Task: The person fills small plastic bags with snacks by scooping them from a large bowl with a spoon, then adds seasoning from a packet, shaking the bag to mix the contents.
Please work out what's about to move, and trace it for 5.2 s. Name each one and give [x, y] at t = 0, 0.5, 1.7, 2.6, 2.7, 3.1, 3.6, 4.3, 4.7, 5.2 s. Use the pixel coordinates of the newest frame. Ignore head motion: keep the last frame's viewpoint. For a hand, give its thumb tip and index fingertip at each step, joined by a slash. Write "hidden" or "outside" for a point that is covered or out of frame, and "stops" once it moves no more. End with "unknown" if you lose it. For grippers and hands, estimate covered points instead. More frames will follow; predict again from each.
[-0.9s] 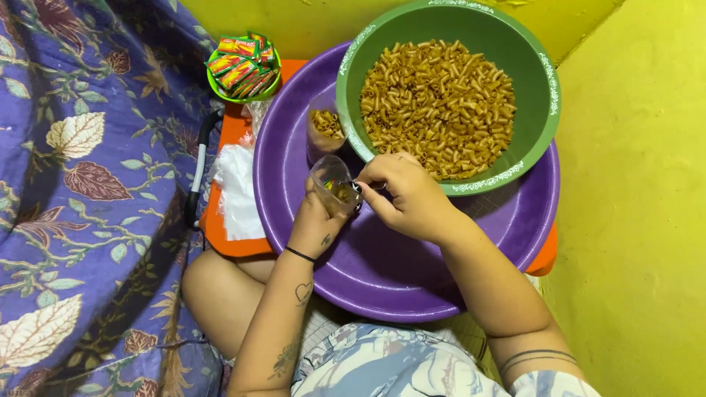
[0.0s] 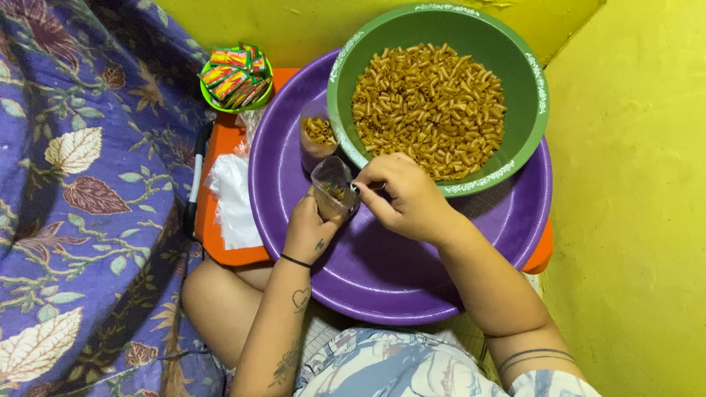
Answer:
metal spoon: [347, 187] [453, 100] [433, 123] [422, 125] [409, 131] [381, 153] [344, 209] [341, 197] [345, 189] [349, 188]
left hand: [344, 216]/[331, 193] [360, 225]/[325, 181] [356, 221]/[308, 178] [356, 223]/[316, 178] [354, 223]/[315, 178] [351, 227]/[314, 183] [355, 226]/[325, 181] [350, 224]/[328, 177] stops
right hand: [359, 185]/[362, 189] [508, 87]/[493, 91] [462, 107]/[457, 109] [472, 99]/[463, 103] [462, 102]/[452, 106] [418, 134]/[405, 137] [354, 202]/[352, 205] [352, 196]/[352, 198] [359, 184]/[360, 189] [360, 180]/[361, 186]

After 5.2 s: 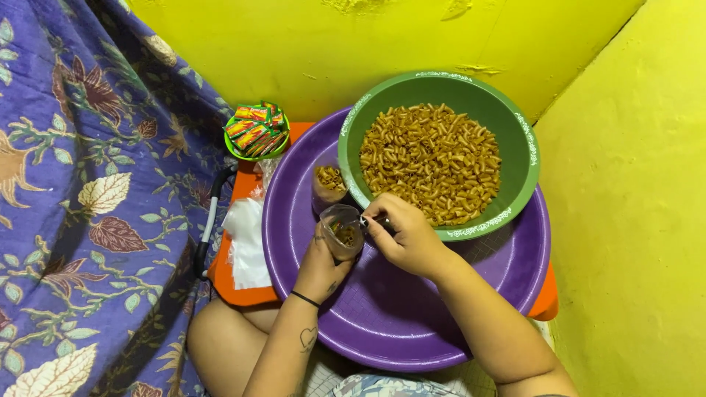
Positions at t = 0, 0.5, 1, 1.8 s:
metal spoon: [356, 224] [355, 224] [357, 221] [450, 152]
left hand: [354, 258]/[332, 217] [359, 259]/[334, 218] [354, 255]/[334, 221] [367, 266]/[337, 218]
right hand: [366, 216]/[367, 222] [365, 219]/[366, 225] [366, 215]/[366, 221] [481, 145]/[470, 146]

